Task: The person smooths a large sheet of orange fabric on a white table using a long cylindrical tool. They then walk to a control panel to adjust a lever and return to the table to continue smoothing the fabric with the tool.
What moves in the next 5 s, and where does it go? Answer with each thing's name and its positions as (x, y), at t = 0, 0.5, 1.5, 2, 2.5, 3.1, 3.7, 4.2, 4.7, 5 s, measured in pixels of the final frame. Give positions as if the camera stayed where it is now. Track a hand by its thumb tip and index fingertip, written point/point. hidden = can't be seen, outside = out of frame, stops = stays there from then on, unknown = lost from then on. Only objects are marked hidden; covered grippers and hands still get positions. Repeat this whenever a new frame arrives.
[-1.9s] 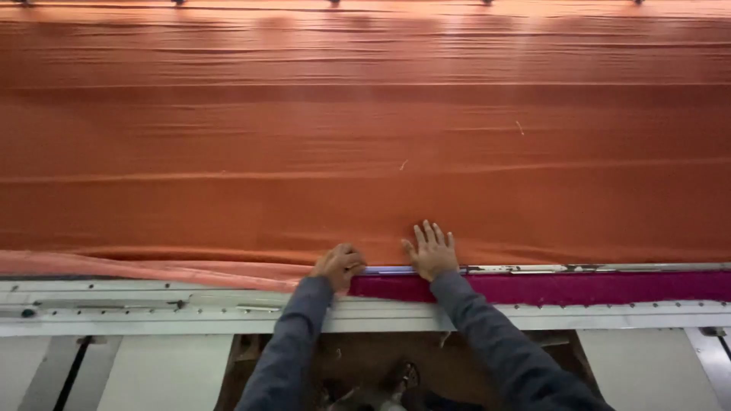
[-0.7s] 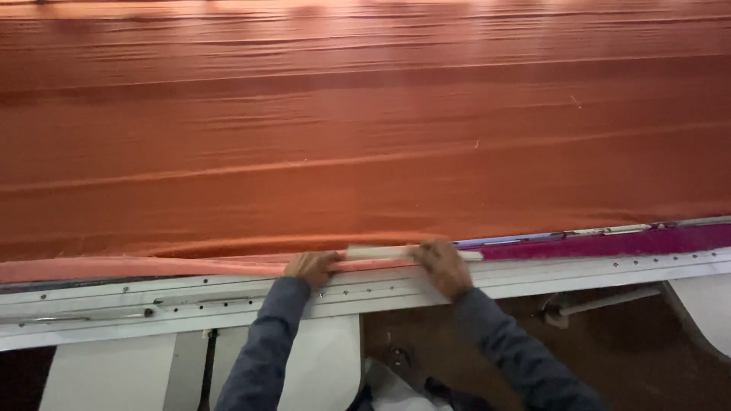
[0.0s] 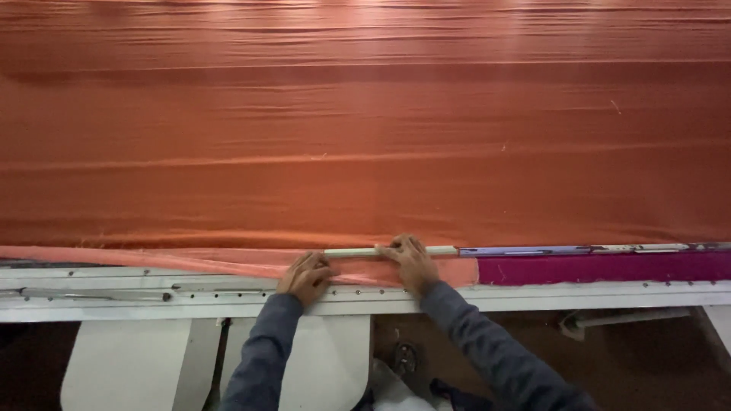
orange fabric sheet: (365, 135) (365, 136) (396, 128) (396, 128) (396, 128) (239, 143) (189, 136) (187, 141) (198, 142) (228, 142)
off-white clamp bar: (234, 289) (234, 289) (234, 289) (234, 289) (234, 289) (234, 289) (248, 289) (254, 252) stops
left hand: (331, 280)/(330, 277) (334, 266)/(333, 246) (380, 221)/(357, 203) (380, 223)/(357, 202) (378, 227)/(369, 211) (242, 264)/(246, 262) (211, 269)/(218, 262) (199, 280)/(195, 273) (186, 281)/(176, 275) (216, 240)/(219, 234)
right hand: (398, 261)/(378, 250) (396, 259)/(384, 251) (386, 261)/(385, 258) (396, 225)/(417, 205) (400, 221)/(416, 206) (288, 274)/(285, 261) (271, 299)/(256, 289) (271, 257)/(249, 250) stops

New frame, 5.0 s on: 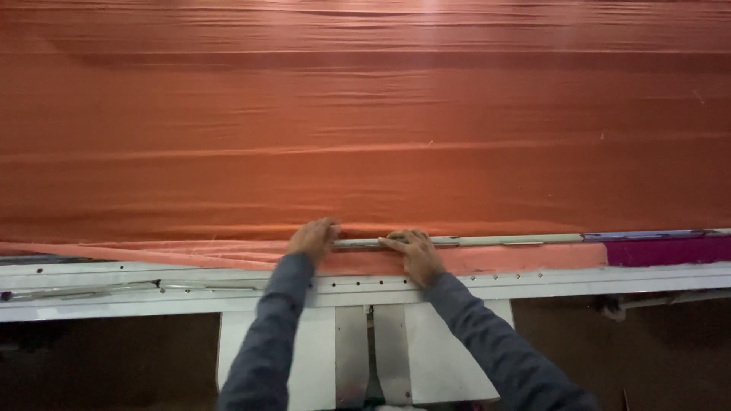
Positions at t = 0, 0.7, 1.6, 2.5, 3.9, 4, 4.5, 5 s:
orange fabric sheet: (365, 130) (400, 118) (400, 118) (321, 128) (154, 131) (146, 134) (110, 135) (133, 136)
off-white clamp bar: (219, 287) (219, 287) (219, 287) (219, 287) (280, 238) (272, 244) stops
left hand: (338, 230)/(337, 224) (373, 214)/(342, 195) (375, 219)/(342, 197) (335, 255)/(337, 247) (195, 273)/(198, 271) (194, 276)/(201, 271) (187, 286)/(189, 279) (190, 276)/(192, 232)
right hand: (408, 249)/(381, 242) (402, 248)/(380, 244) (396, 214)/(416, 194) (406, 213)/(418, 193) (261, 254)/(262, 237) (260, 265)/(244, 240) (275, 258)/(248, 242) (270, 262)/(250, 246)

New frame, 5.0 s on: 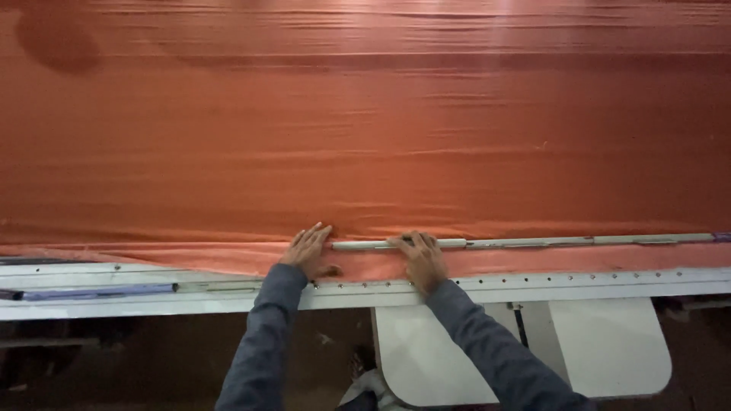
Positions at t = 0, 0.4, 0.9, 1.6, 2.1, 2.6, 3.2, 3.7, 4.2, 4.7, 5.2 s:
orange fabric sheet: (365, 135) (350, 131) (365, 124) (429, 111) (429, 111) (429, 111) (429, 111) (429, 111) (308, 142) (164, 151) (150, 136)
off-white clamp bar: (231, 287) (231, 287) (231, 287) (231, 287) (231, 287) (231, 287) (231, 287) (231, 287) (231, 287) (255, 282) (285, 249)
left hand: (334, 272)/(333, 228) (340, 277)/(333, 235) (338, 280)/(326, 231) (388, 222)/(365, 198) (387, 222)/(364, 193) (387, 223)/(362, 196) (386, 222)/(362, 196) (387, 220)/(361, 196) (321, 258)/(320, 249) (237, 270)/(237, 258) (214, 248)/(218, 238)
right hand: (413, 258)/(393, 243) (413, 253)/(389, 237) (411, 254)/(389, 246) (398, 251)/(393, 254) (394, 243)/(396, 246) (403, 216)/(426, 191) (405, 211)/(428, 190) (404, 212)/(426, 191) (407, 209)/(425, 190) (233, 301)/(236, 282) (271, 260)/(271, 252)

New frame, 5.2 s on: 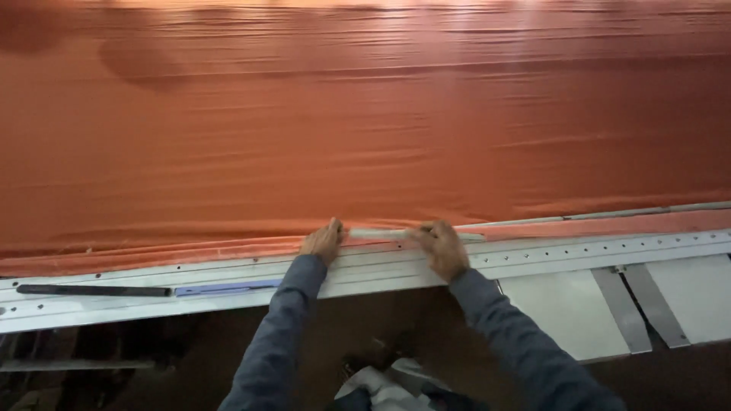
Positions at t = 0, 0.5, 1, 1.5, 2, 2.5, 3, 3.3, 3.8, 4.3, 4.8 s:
orange fabric sheet: (365, 126) (349, 127) (348, 128) (357, 133) (386, 121) (386, 121) (386, 121) (386, 121) (386, 121) (282, 131) (177, 141)
off-white clamp bar: (416, 235) (398, 218) (384, 235) (389, 237) (390, 234) (391, 237) (390, 235) (390, 234) (390, 238) (384, 237) (384, 237)
left hand: (336, 242)/(340, 232) (340, 265)/(339, 261) (343, 270)/(345, 266) (354, 231)/(345, 234) (370, 213)/(351, 200) (369, 214)/(350, 199) (367, 215)/(350, 204) (366, 216)/(350, 199) (362, 222)/(355, 203) (261, 278)/(259, 261) (213, 257)/(210, 264)
right hand: (415, 242)/(412, 236) (399, 222)/(393, 218) (377, 257)/(375, 233) (386, 249)/(377, 243) (393, 246)/(378, 241) (391, 212)/(398, 200) (389, 207)/(405, 214) (391, 208)/(401, 196) (392, 215)/(401, 201) (341, 235)/(337, 220) (236, 298)/(245, 284)

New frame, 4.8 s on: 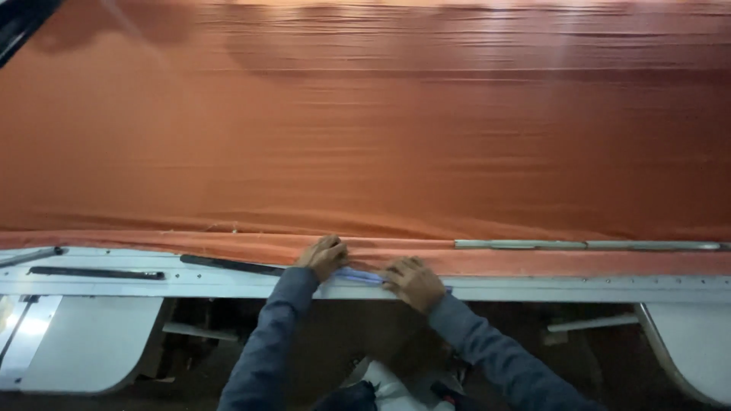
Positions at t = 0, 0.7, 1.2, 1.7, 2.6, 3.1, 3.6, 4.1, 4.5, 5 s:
orange fabric sheet: (365, 135) (342, 130) (341, 133) (347, 131) (390, 126) stops
blue clamp bar: (379, 279) (391, 229) (383, 231) (384, 237) (390, 239) stops
left hand: (354, 246)/(346, 252) (337, 267)/(340, 258) (336, 271)/(333, 269) (336, 272)/(334, 271) (368, 212)/(350, 198) (367, 216)/(347, 202) (369, 219)/(352, 204) (364, 215)/(352, 230) (366, 212)/(349, 198) (354, 216)/(352, 204)
right hand: (379, 288)/(383, 275) (395, 228)/(392, 221) (384, 235)/(379, 228) (391, 237)/(383, 236) (393, 242)/(384, 239) (382, 215)/(401, 200) (386, 216)/(404, 206) (392, 213)/(407, 219) (387, 208)/(406, 198) (393, 212)/(407, 199)

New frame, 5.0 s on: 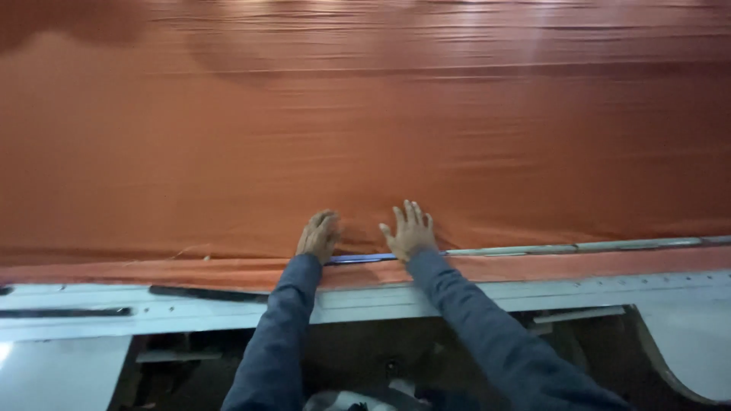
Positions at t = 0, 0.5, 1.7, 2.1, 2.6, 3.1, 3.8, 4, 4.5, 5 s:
orange fabric sheet: (365, 139) (241, 144) (171, 146) (200, 145) (153, 145) (133, 152) (198, 144) (218, 141) (202, 132) (202, 132)
black clamp bar: (211, 293) (211, 293) (237, 244) (246, 242) (237, 243) (205, 265) (238, 262) (237, 262) (229, 263) (229, 264)
left hand: (341, 230)/(338, 217) (230, 268)/(230, 258) (195, 270)/(202, 270) (210, 269)/(220, 251) (185, 272)/(188, 272) (168, 286)/(166, 291) (224, 244)/(233, 240) (231, 239)/(234, 240) (221, 239)/(213, 225) (225, 239)/(218, 224)
right hand: (382, 225)/(396, 209) (269, 244)/(278, 233) (239, 240)/(243, 236) (247, 241)/(247, 236) (239, 244)/(236, 238) (212, 265)/(211, 260) (235, 270)/(225, 263) (230, 265)/(217, 261) (227, 267)/(218, 266) (229, 234)/(262, 212)

